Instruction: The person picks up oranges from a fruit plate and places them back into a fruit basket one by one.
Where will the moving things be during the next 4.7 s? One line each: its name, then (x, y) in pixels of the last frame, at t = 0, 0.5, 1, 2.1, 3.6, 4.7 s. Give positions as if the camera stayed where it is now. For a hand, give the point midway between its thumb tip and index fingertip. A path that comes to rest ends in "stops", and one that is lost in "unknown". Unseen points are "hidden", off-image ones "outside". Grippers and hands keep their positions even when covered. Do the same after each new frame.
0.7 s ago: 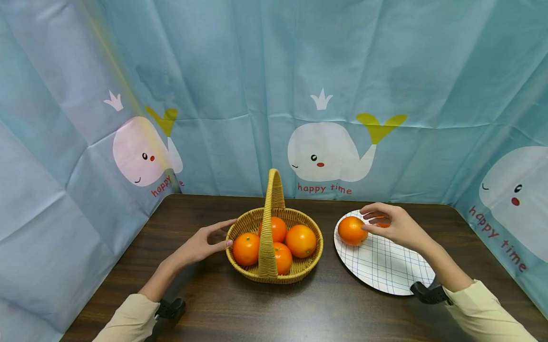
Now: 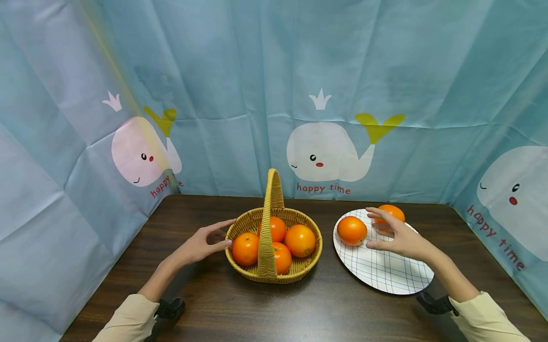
orange: (352, 230) (352, 230) (352, 229) (351, 221) (303, 207) (291, 211)
right hand: (363, 228) (352, 227) (349, 229) (350, 221) (300, 206) (324, 214)

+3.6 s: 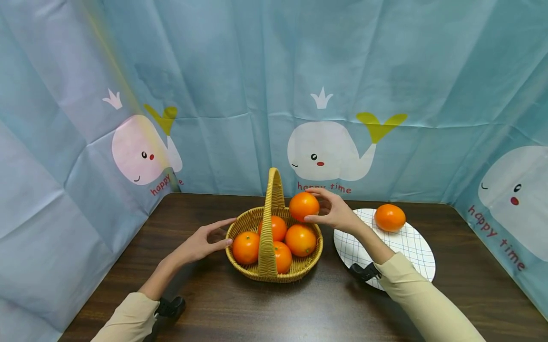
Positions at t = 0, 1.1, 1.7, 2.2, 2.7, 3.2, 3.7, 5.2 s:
orange: (304, 206) (291, 210) stops
orange: (390, 218) (390, 218) (390, 218) (390, 218) (390, 218) (392, 219) (377, 208) (304, 247)
right hand: (301, 206) (325, 213) (383, 223) (414, 223) (398, 214) (390, 216) (377, 207) (303, 246)

